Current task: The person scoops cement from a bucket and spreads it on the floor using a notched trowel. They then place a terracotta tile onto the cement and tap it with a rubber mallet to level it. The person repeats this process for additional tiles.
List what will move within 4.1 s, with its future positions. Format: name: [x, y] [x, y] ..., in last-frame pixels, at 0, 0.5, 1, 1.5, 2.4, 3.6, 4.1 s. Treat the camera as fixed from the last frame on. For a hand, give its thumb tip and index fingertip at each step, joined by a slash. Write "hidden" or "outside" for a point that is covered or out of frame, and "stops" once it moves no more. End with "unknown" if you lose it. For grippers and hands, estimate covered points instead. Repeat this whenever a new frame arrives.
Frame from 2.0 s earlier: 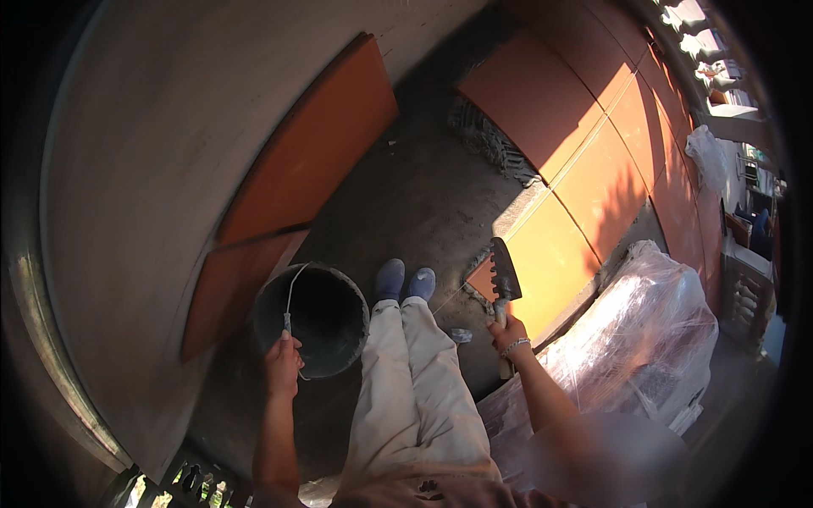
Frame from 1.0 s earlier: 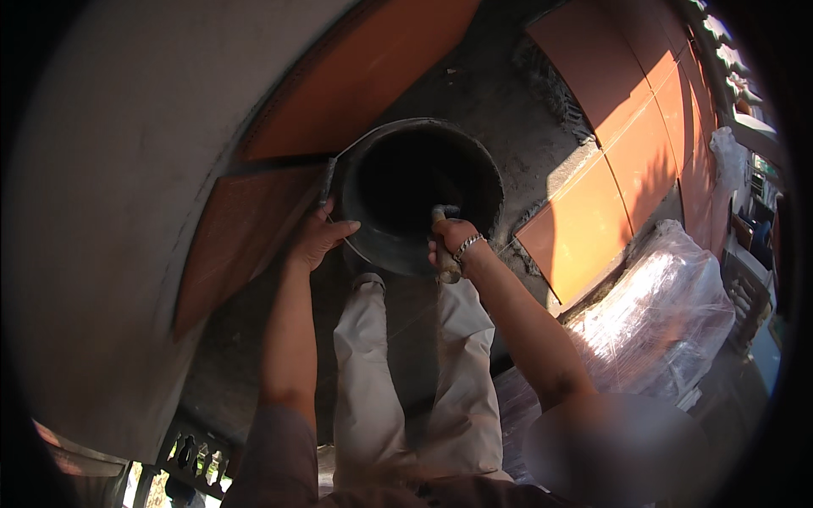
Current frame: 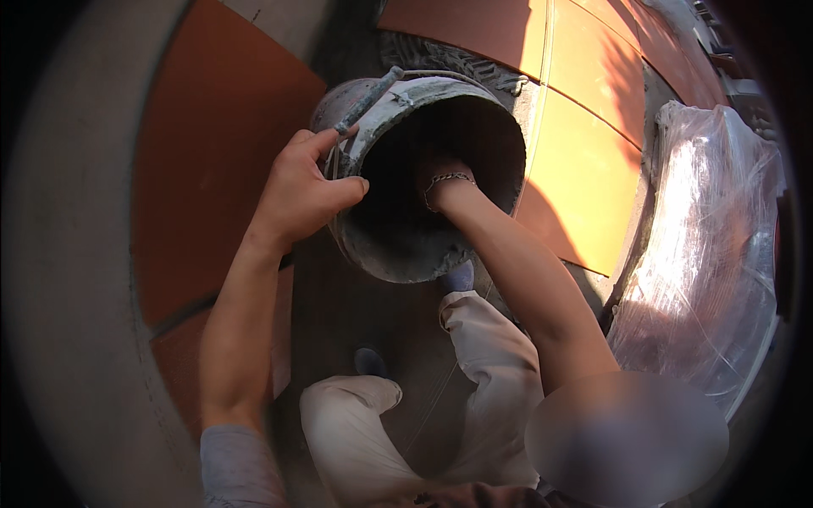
cement bucket with wire handle: [419, 175] [423, 202] [413, 175] [414, 177] [408, 191] [412, 206] [412, 210]
notched trowel with wooden handle: [412, 211] [413, 193] [414, 178] [362, 181] [458, 184] [418, 183] [443, 211]
left hand: [358, 188]/[350, 136] [374, 177]/[361, 136] [338, 153]/[336, 105] [340, 165]/[344, 111] [334, 145]/[353, 103] [357, 166]/[365, 119] [361, 181]/[367, 129]
right hand: [429, 183]/[428, 174] [426, 202]/[425, 196] [403, 161]/[397, 168] [336, 164]/[330, 146] [452, 197]/[451, 207] [399, 174]/[406, 179] [409, 201]/[430, 216]

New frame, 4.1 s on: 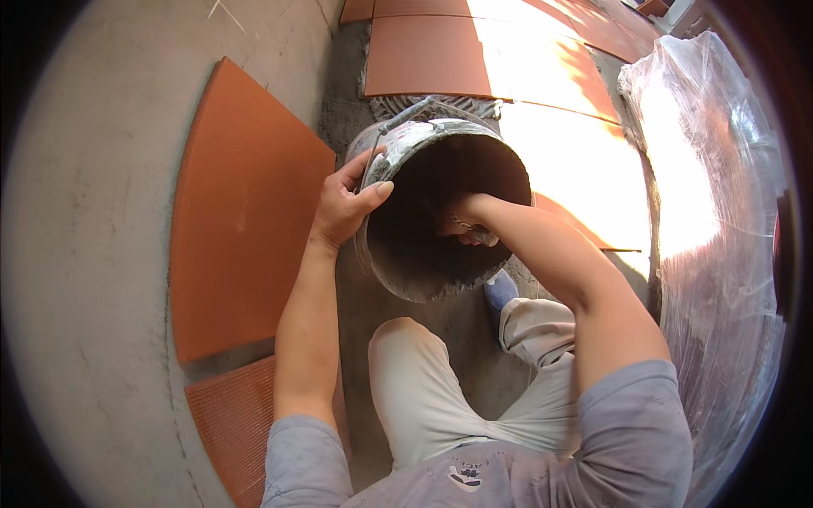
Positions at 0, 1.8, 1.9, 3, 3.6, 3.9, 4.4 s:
cement bucket with wire handle: [438, 206] [433, 209] [432, 208] [436, 195] [404, 168] [369, 168] [401, 167]
notched trowel with wooden handle: [467, 229] [503, 184] [500, 188] hidden [454, 190] [533, 166] [533, 173]
left hand: [388, 183]/[382, 150] [411, 204]/[401, 166] [411, 203]/[399, 166] [392, 203]/[372, 170] [316, 141]/[323, 131] [269, 145]/[290, 142] [314, 138]/[322, 127]
right hand: [435, 227]/[457, 238] [435, 202]/[446, 204] [435, 204]/[445, 206] [412, 238]/[408, 233] [475, 204]/[483, 218] [540, 200]/[543, 198] [519, 208]/[530, 200]

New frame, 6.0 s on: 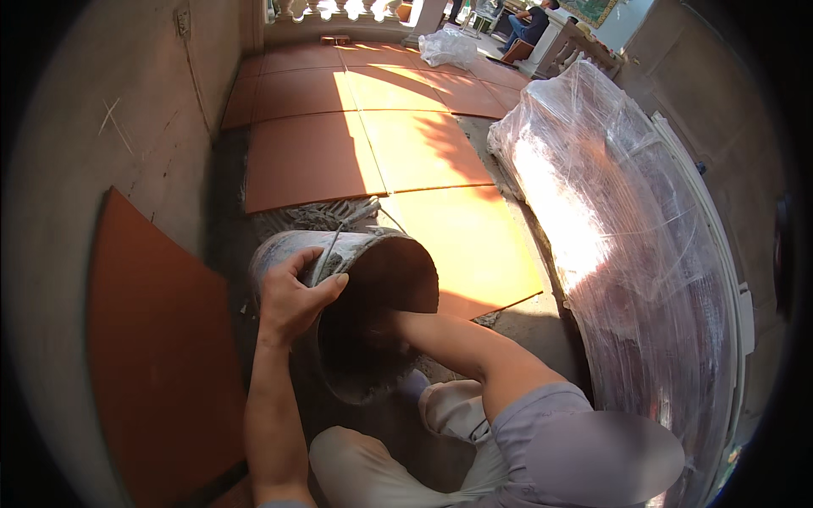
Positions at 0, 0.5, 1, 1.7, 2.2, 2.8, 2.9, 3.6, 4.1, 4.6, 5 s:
cement bucket with wire handle: [353, 305] [356, 309] [340, 298] [278, 311] [329, 315] [336, 328] stops
notched trowel with wooden handle: [381, 333] [377, 307] [371, 275] [407, 297] [382, 301] hidden hidden hidden hidden [378, 340] [372, 338]
left hand: [340, 277]/[325, 254] [328, 267]/[317, 248] [269, 257]/[266, 246] [181, 308]/[187, 293] [252, 292]/[248, 270] [266, 311]/[257, 280] [264, 310]/[256, 280] [271, 303]/[264, 276] [275, 307]/[266, 278] stops
right hand: [364, 330]/[368, 327] [364, 291]/[366, 286] [386, 290]/[392, 276] [410, 322]/[418, 311] [397, 337]/[399, 326] [339, 344]/[332, 338] [348, 340]/[342, 336] [332, 338]/[328, 329] [356, 344]/[349, 336] [360, 338]/[354, 330] [367, 339]/[354, 333]

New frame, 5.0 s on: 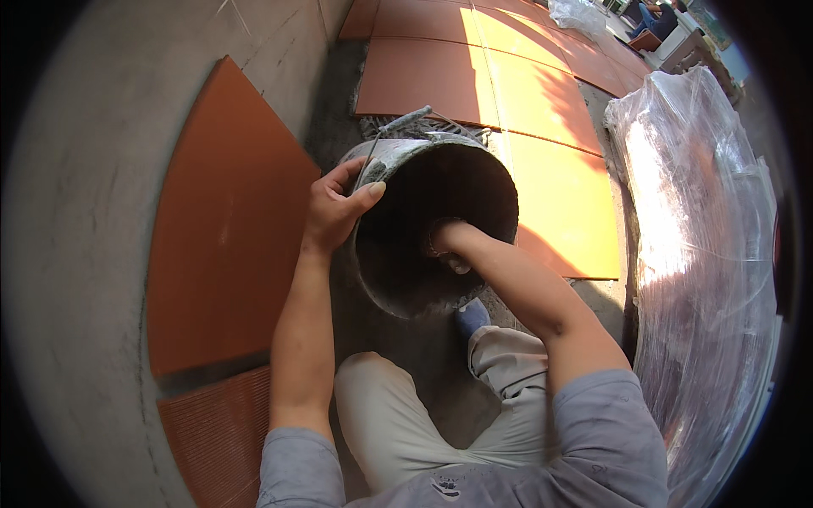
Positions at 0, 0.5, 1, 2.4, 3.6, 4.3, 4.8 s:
cement bucket with wire handle: [429, 225] [428, 225] [428, 225] [433, 225] [459, 207] [369, 172] [363, 180]
notched trowel with wooden handle: [451, 258] [451, 265] hidden [439, 284] hidden [552, 196] [514, 221]
left hand: [381, 183]/[375, 159] [382, 191]/[375, 165] [374, 187]/[369, 162] [412, 198]/[403, 167] [444, 143]/[434, 134] [278, 147]/[288, 148] [274, 173]/[282, 175]
right hand: [446, 257]/[435, 248] [433, 255]/[430, 248] [416, 250]/[415, 242] [406, 257]/[396, 242] [480, 190]/[477, 183] [574, 246]/[583, 221] [496, 254]/[507, 246]

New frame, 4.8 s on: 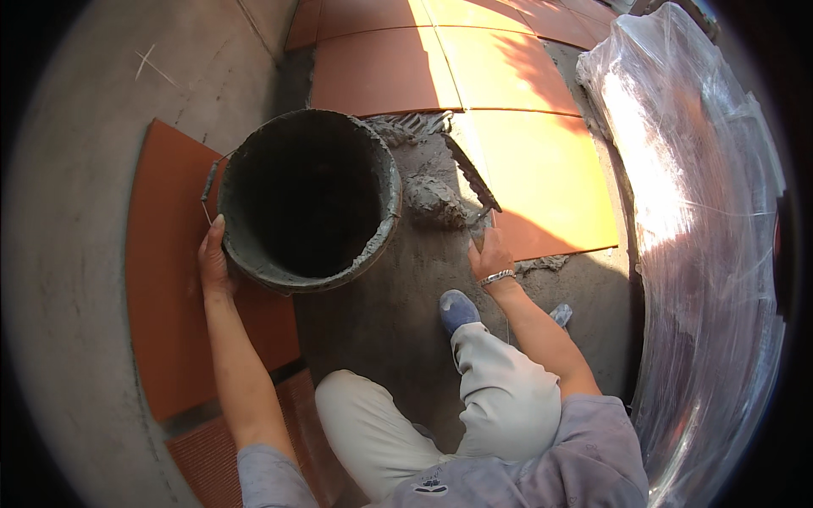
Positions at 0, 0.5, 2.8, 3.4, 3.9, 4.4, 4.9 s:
cement bucket with wire handle: [310, 201] [346, 186] hidden hidden hidden hidden hidden
notched trowel with wooden handle: [484, 207] [543, 227] [484, 218] [457, 219] [461, 258] [479, 255] [408, 272]
left hand: [220, 217]/[233, 213] [268, 174]/[269, 178] [152, 241]/[139, 212] [139, 253]/[134, 221] [139, 247]/[133, 218] [139, 248]/[132, 220] [151, 247]/[141, 217]
right hand: [470, 246]/[481, 235] [537, 280]/[549, 263] [483, 253]/[496, 247] [464, 246]/[472, 238] [468, 286]/[481, 280] [480, 273]/[495, 277] [421, 293]/[432, 285]

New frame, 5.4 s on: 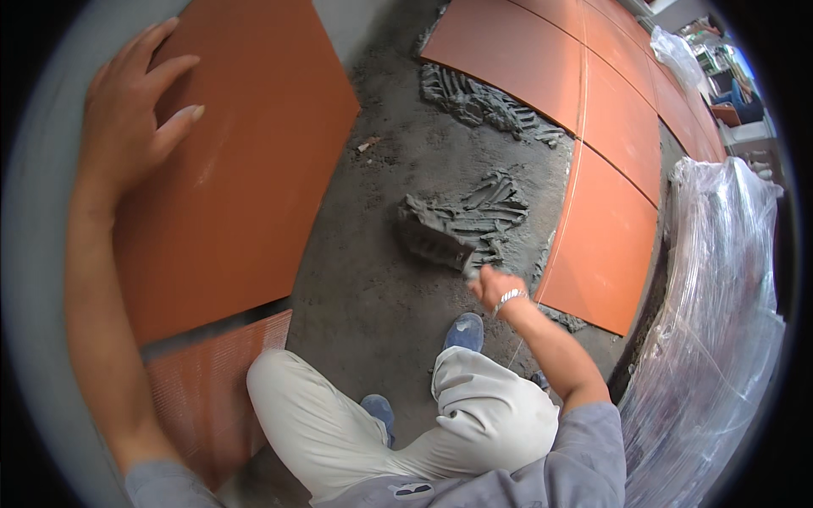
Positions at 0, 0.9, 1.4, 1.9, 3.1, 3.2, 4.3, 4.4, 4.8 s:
notched trowel with wooden handle: [460, 260] [512, 166] [459, 124] [461, 141] [450, 119] [469, 126] [490, 142] [516, 151] [540, 165]
left hand: [170, 103]/[177, 57] [163, 127]/[173, 70] [173, 142]/[178, 78] [183, 145]/[183, 81] [183, 143]/[184, 81] [179, 145]/[182, 82] [165, 145]/[171, 85] stops
right hand: [471, 282]/[488, 277] [503, 187]/[516, 190] [461, 153]/[473, 154] [437, 154]/[450, 157] [431, 120]/[427, 131] [452, 128]/[447, 138] [475, 142]/[474, 153] [499, 153]/[494, 163] [525, 169]/[521, 180]

